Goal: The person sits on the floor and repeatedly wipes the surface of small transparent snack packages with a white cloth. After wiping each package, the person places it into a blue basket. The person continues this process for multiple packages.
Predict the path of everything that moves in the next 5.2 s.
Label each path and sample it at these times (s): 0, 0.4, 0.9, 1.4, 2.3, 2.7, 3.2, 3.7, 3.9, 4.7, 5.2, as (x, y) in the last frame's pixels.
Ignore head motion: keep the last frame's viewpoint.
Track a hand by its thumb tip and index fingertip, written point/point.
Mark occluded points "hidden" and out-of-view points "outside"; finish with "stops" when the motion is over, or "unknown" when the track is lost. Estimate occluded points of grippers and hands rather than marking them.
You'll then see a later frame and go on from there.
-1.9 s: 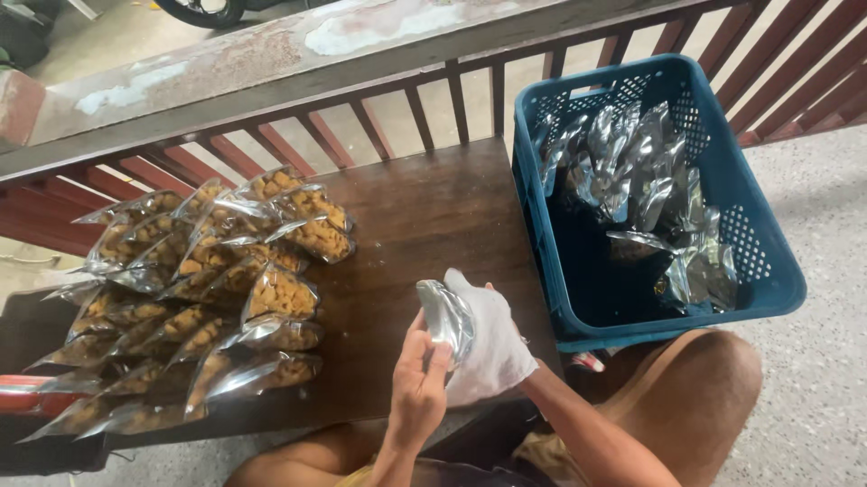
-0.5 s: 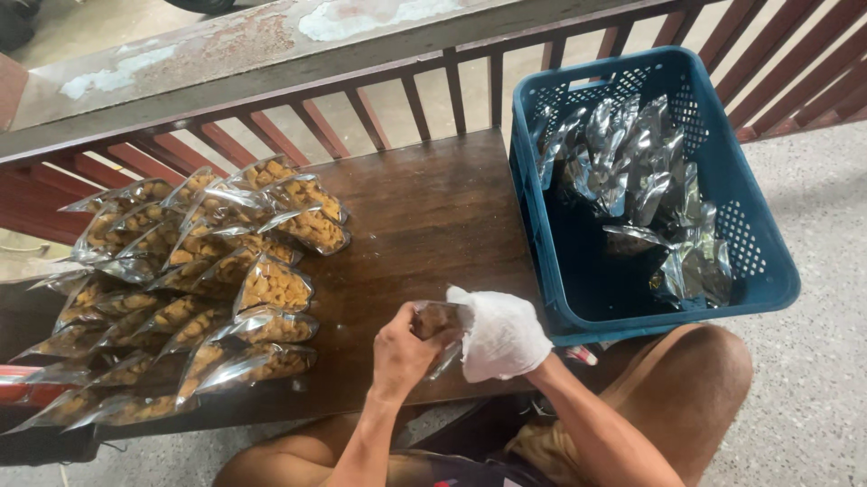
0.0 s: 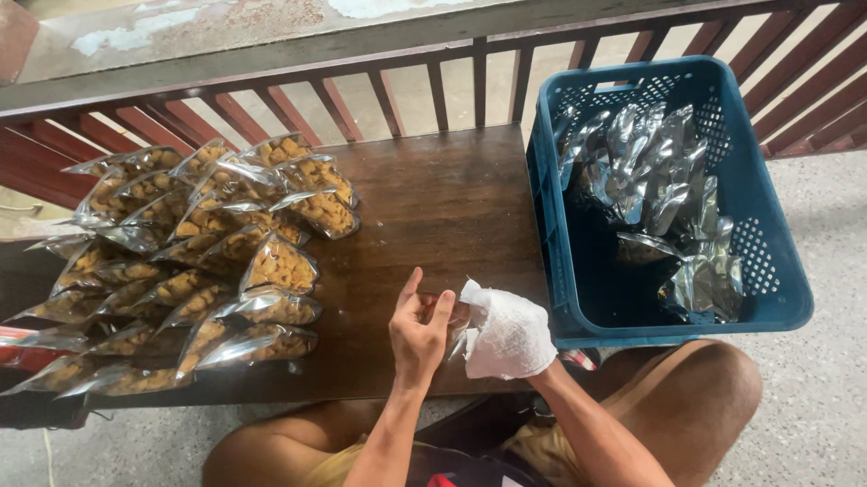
white cloth: (508, 334) (509, 344) (508, 335) (503, 327) (557, 302) (776, 297) (732, 291) (518, 322) (489, 342) (509, 335) (499, 336)
clear and foil snack package: (450, 322) (443, 307) (443, 327) (435, 318) (320, 241) stops
clear and foil snack package: (646, 249) (646, 249) (646, 249) (646, 249) (646, 249) (646, 249) (625, 234) (469, 287) (447, 308) (459, 318) (419, 303)
left hand: (443, 300)/(444, 309) (438, 297)/(443, 296) (468, 315)/(466, 305) (449, 301)/(448, 292) (561, 310)/(547, 262) (643, 235)/(650, 266) (630, 235)/(628, 245) (471, 327)/(489, 302) (449, 336)/(461, 318) (431, 324)/(437, 320) (435, 315)/(410, 290)
right hand: (472, 333)/(468, 297) (470, 364)/(464, 290) (474, 352)/(478, 328) (465, 340)/(468, 313) (539, 272)/(528, 242) (807, 239)/(802, 204) (725, 234)/(747, 212) (505, 289)/(491, 259) (444, 330)/(449, 288) (457, 323)/(449, 294) (464, 322)/(459, 294)

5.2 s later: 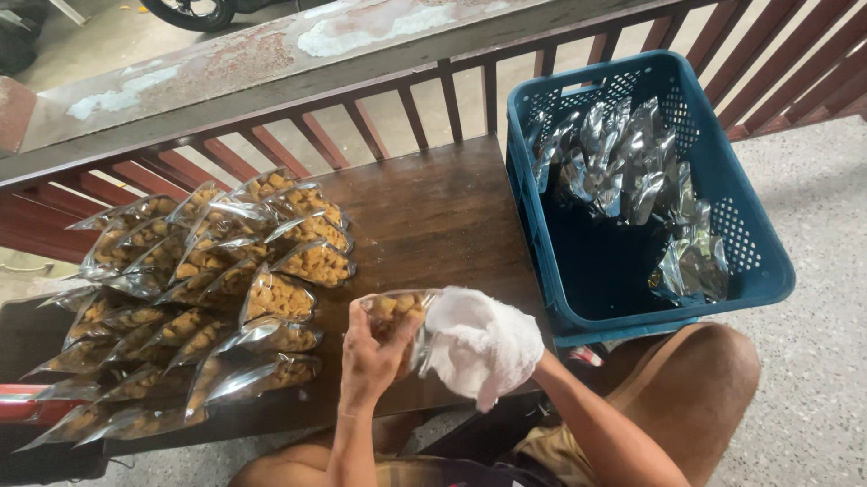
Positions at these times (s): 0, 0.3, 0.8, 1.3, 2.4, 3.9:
white cloth: (482, 342) (486, 337) (485, 343) (484, 342) (486, 340) (734, 286)
clear and foil snack package: (400, 318) (435, 337) (430, 329) (422, 320) (422, 333) (319, 287)
clear and foil snack package: (680, 268) (680, 268) (680, 268) (680, 268) (680, 268) (643, 229)
left hand: (419, 327)/(394, 306) (437, 341)/(416, 319) (441, 325)/(416, 303) (423, 305)/(430, 308) (432, 326)/(425, 313) (647, 214)/(649, 228)
right hand: (448, 331)/(441, 306) (449, 325)/(445, 301) (460, 321)/(456, 303) (453, 343)/(446, 326) (473, 332)/(466, 321) (729, 251)/(743, 223)

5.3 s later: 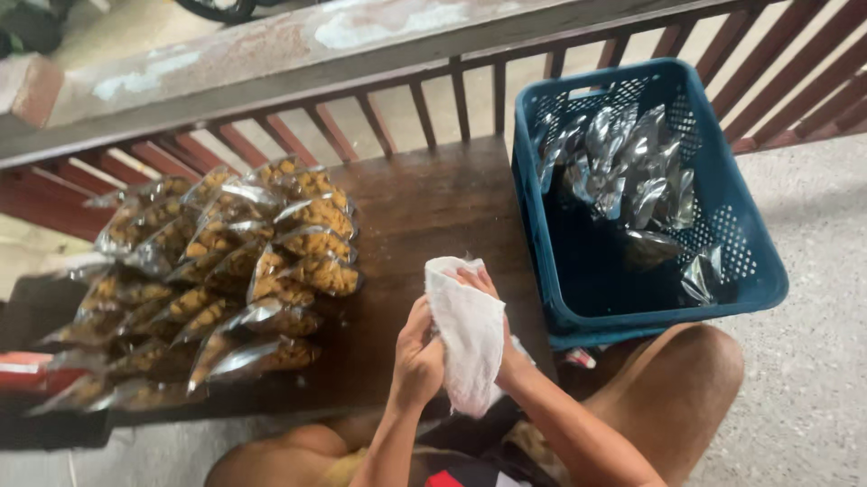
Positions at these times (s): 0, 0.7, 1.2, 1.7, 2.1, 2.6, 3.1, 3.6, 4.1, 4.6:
white cloth: (466, 329) (495, 353) (491, 345) (483, 339) (489, 346) (480, 352) (476, 346) (483, 354) (441, 372) (562, 303)
clear and foil snack package: (436, 322) (444, 325) (431, 342) (439, 348) (429, 328) (420, 322) (422, 347) (422, 355) (374, 357) (325, 312)
left hand: (447, 336)/(454, 319) (405, 346)/(407, 318) (438, 350)/(416, 321) (449, 355)/(436, 330) (414, 308)/(414, 309) (425, 307)/(426, 310) (443, 332)/(434, 323) (437, 340)/(427, 325) (394, 356)/(361, 343) (374, 322)/(377, 326)
right hand: (453, 297)/(442, 302) (446, 339)/(441, 335) (453, 357)/(448, 346) (458, 348)/(457, 337) (453, 332)/(454, 320) (439, 348)/(441, 334) (449, 350)/(453, 342) (445, 358)/(445, 345) (406, 369)/(393, 336) (564, 255)/(548, 246)

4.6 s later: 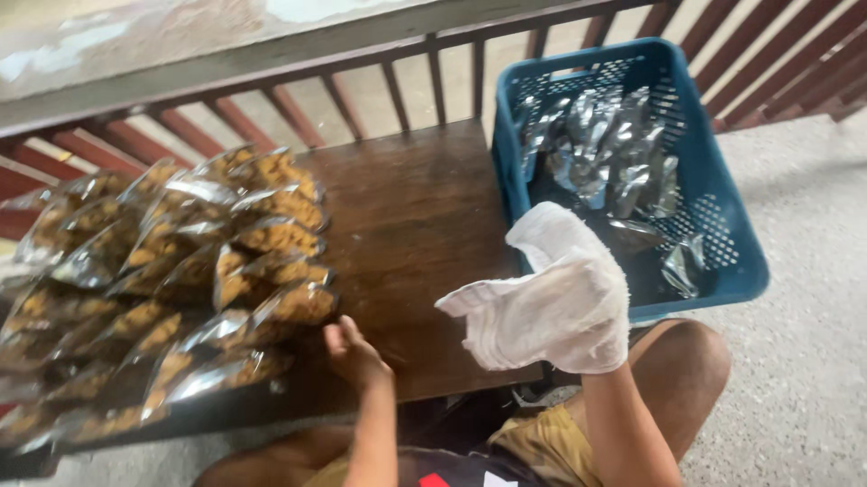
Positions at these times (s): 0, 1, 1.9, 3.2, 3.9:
white cloth: (555, 298) (755, 270) (471, 326) (443, 338) (473, 336)
clear and foil snack package: (634, 237) (606, 221) (421, 321) (401, 342) (400, 316)
left hand: (349, 311)/(352, 315) (619, 227)/(613, 232) (411, 346)/(424, 321) (410, 357)/(390, 330) (397, 311)/(382, 296)
right hand: (559, 247)/(541, 235) (739, 212)/(738, 188) (426, 301)/(424, 281) (419, 353)/(409, 331) (440, 326)/(430, 302)

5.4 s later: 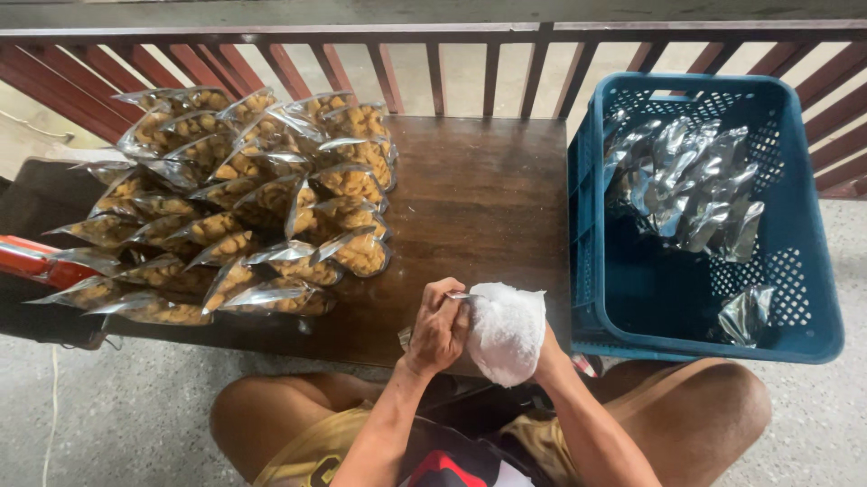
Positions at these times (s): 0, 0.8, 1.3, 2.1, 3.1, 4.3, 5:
white cloth: (505, 331) (485, 334) (654, 306) outside (532, 331) (535, 338) (525, 337)
clear and foil snack package: (444, 314) (324, 289) (351, 252) stops
clear and foil snack package: (744, 314) (744, 314) (744, 314) (757, 302) (510, 292) (472, 312) (473, 306)
left hand: (464, 308)/(464, 296) (377, 297)/(343, 292) (417, 298)/(406, 297) (738, 294)/(731, 291) (494, 306)/(504, 306) (478, 330)/(462, 298) (490, 321)/(467, 297)
right hand: (486, 325)/(477, 307) (458, 319)/(459, 316) (670, 271)/(656, 268) (852, 319)/(852, 311) (512, 283)/(530, 249) (507, 321)/(493, 309) (503, 321)/(499, 307)

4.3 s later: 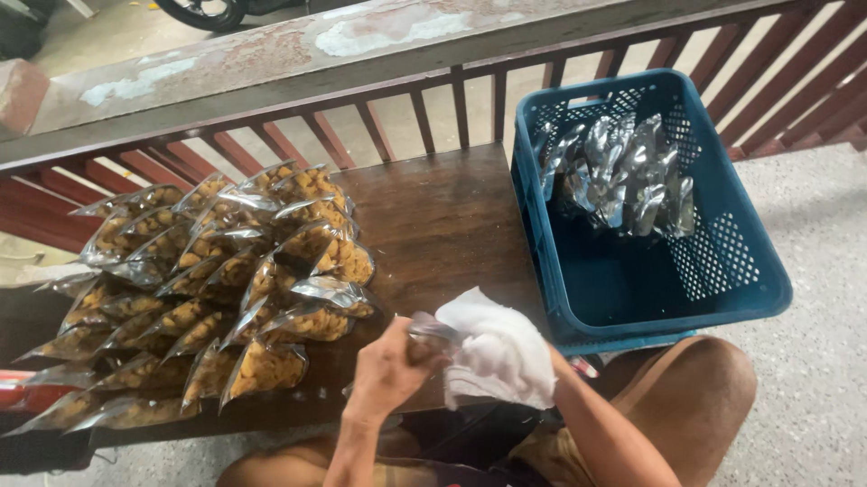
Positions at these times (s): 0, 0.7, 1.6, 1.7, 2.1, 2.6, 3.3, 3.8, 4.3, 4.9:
white cloth: (496, 350) (488, 352) (478, 353) (479, 356) (481, 365) (484, 355) (475, 351) (421, 375) (424, 347) (674, 282)
clear and foil snack package: (432, 340) (434, 335) (424, 338) (422, 339) (418, 340) (426, 352) (407, 355) (342, 370) (283, 370) hidden
left hand: (441, 356)/(421, 328) (452, 345)/(428, 326) (415, 323)/(409, 315) (428, 325)/(423, 327) (428, 326)/(433, 328) (446, 338)/(442, 332) (435, 346)/(433, 332) (384, 372)/(342, 364) (336, 357)/(293, 367) (570, 246)/(566, 250)
right hand: (466, 341)/(452, 332) (465, 342)/(459, 329) (457, 353)/(446, 321) (453, 361)/(445, 321) (448, 361)/(445, 338) (467, 362)/(459, 336) (457, 352)/(452, 338) (389, 387)/(378, 349) (416, 338)/(404, 308) (700, 229)/(675, 207)

